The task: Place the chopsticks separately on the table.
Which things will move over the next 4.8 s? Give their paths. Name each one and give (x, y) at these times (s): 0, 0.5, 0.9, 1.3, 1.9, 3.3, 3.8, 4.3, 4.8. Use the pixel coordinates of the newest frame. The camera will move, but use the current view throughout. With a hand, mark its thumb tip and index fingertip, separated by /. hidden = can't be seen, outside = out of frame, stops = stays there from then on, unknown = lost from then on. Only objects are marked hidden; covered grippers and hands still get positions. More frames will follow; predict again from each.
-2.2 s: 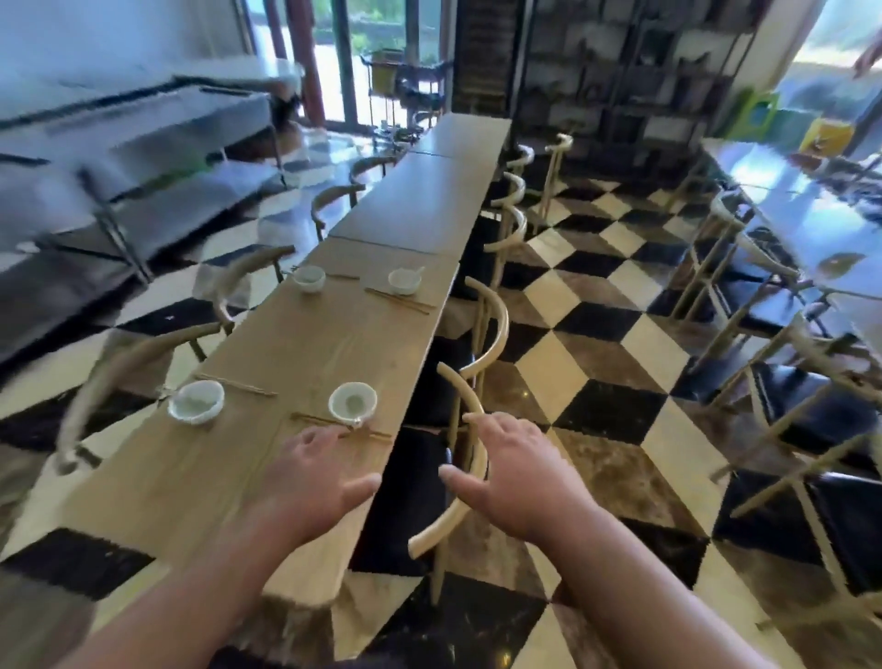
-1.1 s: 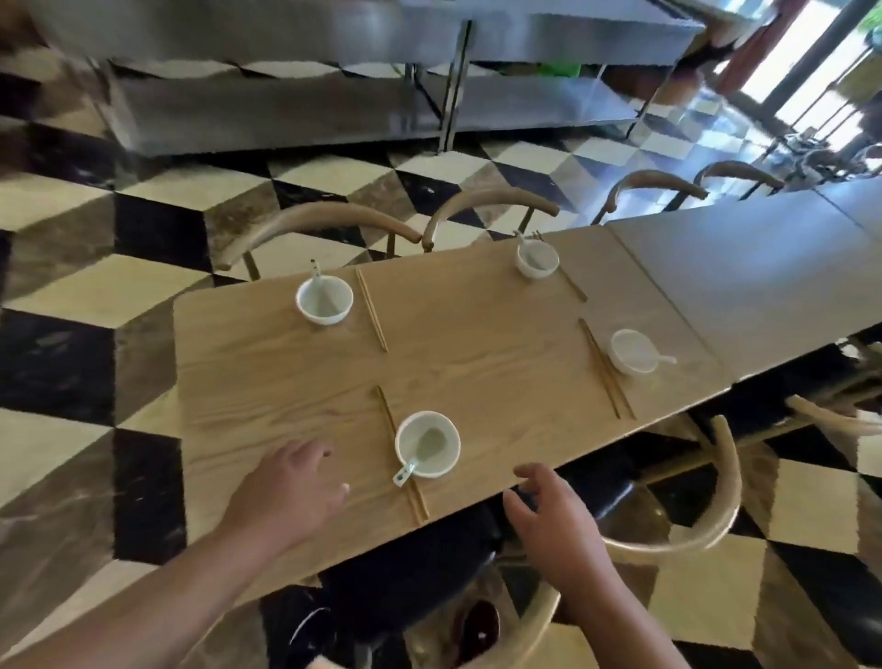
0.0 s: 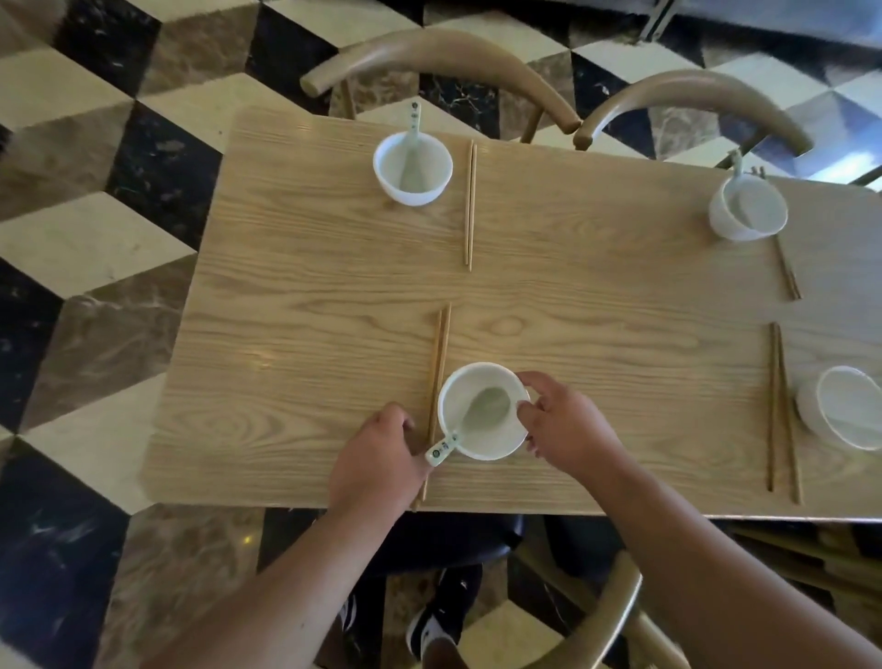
pair of wooden chopsticks: (434, 404) (416, 378) (419, 378) (412, 397) (409, 397) (410, 398) (400, 396) stops
left hand: (437, 449)/(412, 423) (409, 431)/(398, 419) (407, 418)/(396, 417) (397, 416)/(393, 410) (397, 413)/(393, 410) (412, 409)/(399, 401) (401, 404)/(390, 399) (399, 406)/(388, 400) (407, 398)/(388, 399)
right hand: (525, 407)/(509, 381) (517, 391)/(497, 371) (461, 298)/(457, 297) (448, 292)/(440, 295) (440, 296)/(434, 299) (523, 399)/(517, 383) (519, 374)/(505, 362) (520, 374)/(504, 361) (522, 376)/(519, 357)

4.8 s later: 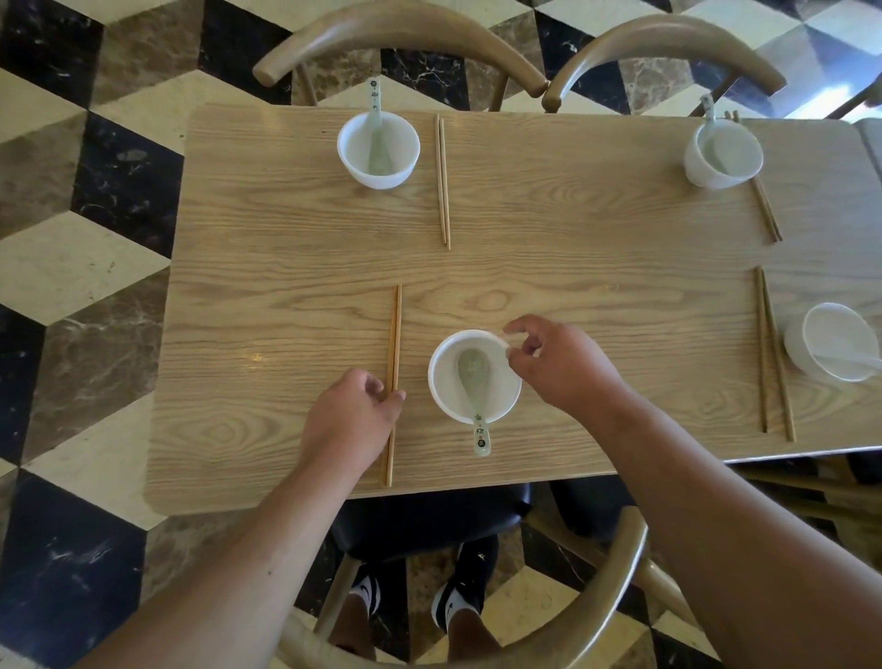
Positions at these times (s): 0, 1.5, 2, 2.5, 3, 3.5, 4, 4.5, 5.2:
pair of wooden chopsticks: (394, 385) (854, 357) stops
wooden chopstick: (762, 350) (762, 350) (729, 340) (682, 341) (696, 346) (726, 358) (737, 365) (751, 353) (731, 357)
wooden chopstick: (777, 355) (777, 355) (769, 350) (757, 344) (763, 348) (752, 354) (738, 353) (749, 352) (730, 357)
left hand: (399, 385)/(381, 388) (799, 401)/(773, 398) (735, 395)/(720, 387) (650, 351)/(638, 336) (695, 363)/(706, 362) (776, 377)/(761, 373) (768, 396)/(753, 388) (780, 381)/(770, 379) (755, 376)/(747, 380)
right hand: (511, 350)/(507, 331) (832, 412)/(825, 395) (809, 418)/(799, 400) (800, 408)/(799, 400) (796, 414)/(823, 422) (799, 426)/(793, 429) (781, 424)/(779, 424) (786, 417)/(789, 418) (753, 413)/(762, 426)

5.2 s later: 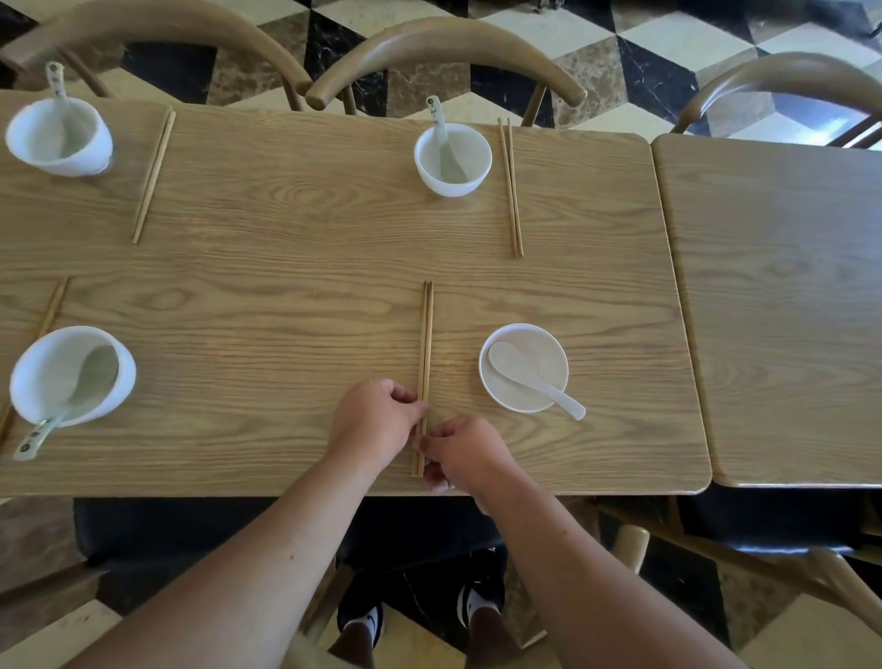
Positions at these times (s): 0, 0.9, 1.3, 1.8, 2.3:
white soup spoon: (533, 379) (533, 379) (533, 379) (519, 389) (516, 385)
left hand: (429, 400)/(418, 403) (427, 397)/(415, 405) (438, 398)/(413, 401) (430, 382)/(415, 374) (428, 380)/(415, 374)
right hand: (415, 441)/(420, 455) (429, 443)/(430, 457) (549, 355)/(565, 318) (558, 381)/(548, 359) (512, 415)/(515, 445)

